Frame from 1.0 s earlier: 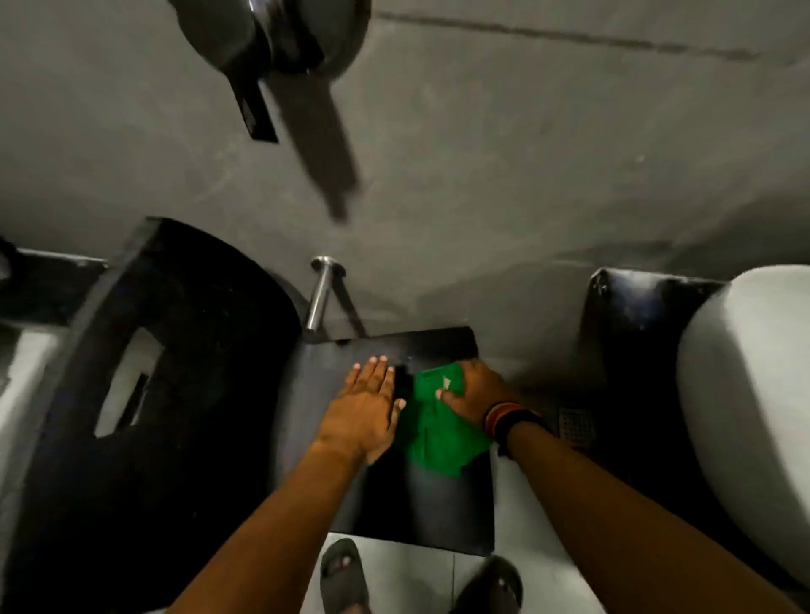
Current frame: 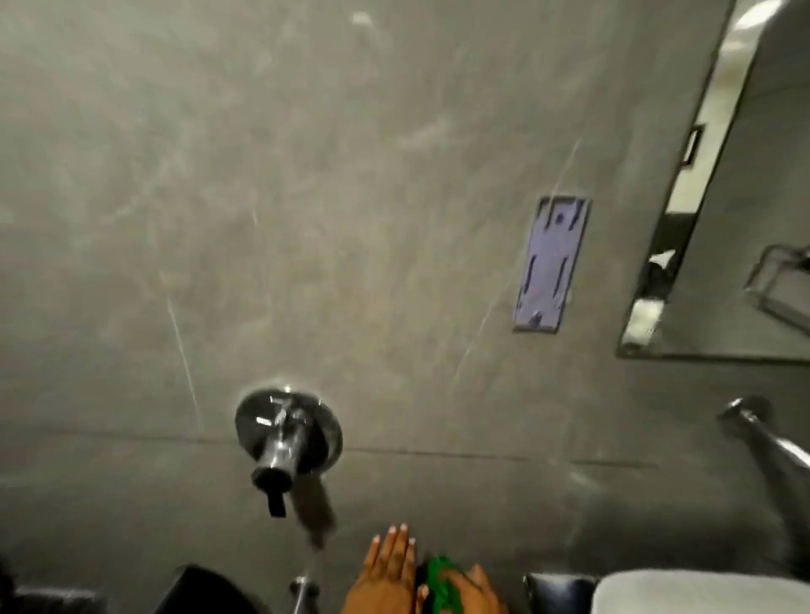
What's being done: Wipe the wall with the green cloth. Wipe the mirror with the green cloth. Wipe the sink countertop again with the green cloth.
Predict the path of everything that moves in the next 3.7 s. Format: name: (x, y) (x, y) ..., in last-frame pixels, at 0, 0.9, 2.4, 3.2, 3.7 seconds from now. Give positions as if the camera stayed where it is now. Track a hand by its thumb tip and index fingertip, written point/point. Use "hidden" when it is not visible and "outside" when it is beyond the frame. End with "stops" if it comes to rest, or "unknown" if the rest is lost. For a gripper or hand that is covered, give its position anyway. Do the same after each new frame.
green cloth: (440, 585) (670, 314) outside (598, 302) (484, 535)
left hand: (419, 546)/(405, 488) (508, 182)/(501, 115) (446, 234)/(433, 170) (524, 213)/(499, 151) (434, 600)/(413, 569)
right hand: outside/(439, 566) (664, 346)/(680, 299) outside (600, 353)/(612, 269) (494, 576)/(498, 490)

